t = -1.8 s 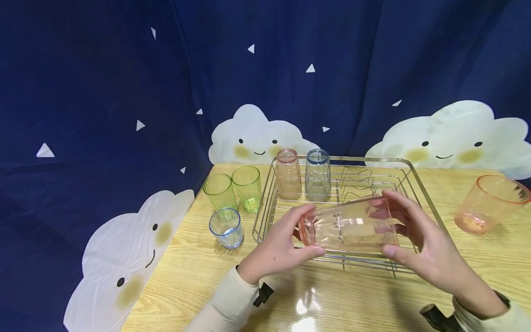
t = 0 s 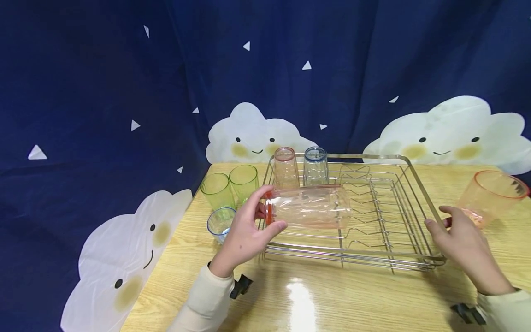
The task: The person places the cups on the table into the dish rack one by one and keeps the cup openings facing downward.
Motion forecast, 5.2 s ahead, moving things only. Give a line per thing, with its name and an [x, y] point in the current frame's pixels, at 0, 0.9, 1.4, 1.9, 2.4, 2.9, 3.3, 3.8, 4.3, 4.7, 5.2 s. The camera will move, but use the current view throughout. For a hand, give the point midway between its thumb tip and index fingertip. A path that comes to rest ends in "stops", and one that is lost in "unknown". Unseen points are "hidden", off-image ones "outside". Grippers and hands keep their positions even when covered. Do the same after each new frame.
translucent orange-pink cup: [308, 207] [290, 201] [283, 192] [281, 182] [285, 185] [285, 188] [286, 191] stops
left hand: [284, 205] [271, 196] [267, 185] [273, 172] [281, 170] [284, 172] [287, 175] [288, 179] [291, 177] [289, 175] [277, 174]

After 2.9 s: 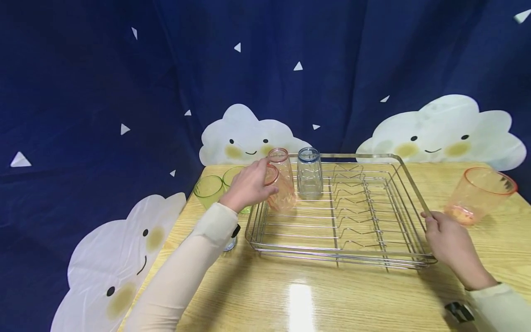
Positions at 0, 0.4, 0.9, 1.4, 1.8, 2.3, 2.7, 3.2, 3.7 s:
left hand: [277, 173] [281, 176] [282, 180] [285, 178] [282, 176] [270, 175] [255, 186] [256, 204] [257, 204]

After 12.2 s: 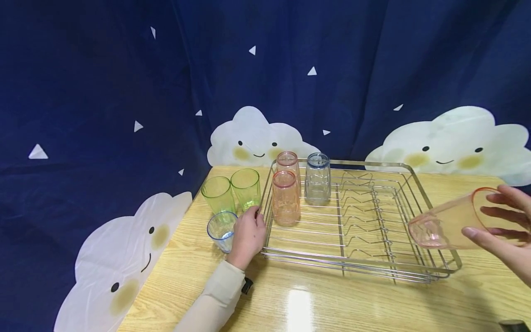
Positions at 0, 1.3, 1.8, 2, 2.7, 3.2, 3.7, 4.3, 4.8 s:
translucent orange-pink cup: [455, 222] [405, 217] [375, 220] [367, 223] [361, 228] [359, 231] [349, 232] [331, 222] [326, 222]
left hand: [264, 210] [270, 202] [321, 225] [334, 230] [335, 234] [325, 228] [320, 229] [308, 220] [304, 218]
right hand: [486, 204] [425, 205] [406, 206] [398, 209] [395, 216] [390, 228] [385, 225] [426, 214] [432, 218]

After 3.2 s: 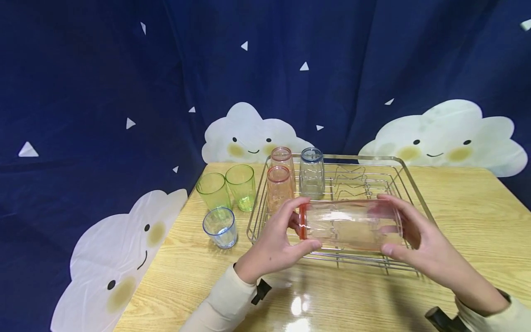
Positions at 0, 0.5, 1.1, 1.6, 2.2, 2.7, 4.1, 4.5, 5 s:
translucent orange-pink cup: [351, 223] [342, 225] [324, 216] [319, 215] [318, 215] [319, 216] [306, 191] [306, 187] [307, 186]
left hand: [319, 222] [314, 222] [302, 214] [298, 212] [298, 211] [299, 210] [294, 182] [299, 175] [306, 173]
right hand: [381, 219] [376, 217] [416, 205] [421, 209] [429, 210] stops

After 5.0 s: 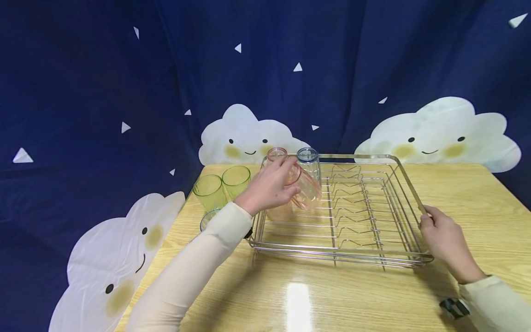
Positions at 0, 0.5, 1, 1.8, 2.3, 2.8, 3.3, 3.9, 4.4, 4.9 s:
left hand: [301, 173] [307, 173] [312, 177] [315, 177] [315, 174] [313, 167] [280, 169] [261, 193] [255, 200] [252, 206]

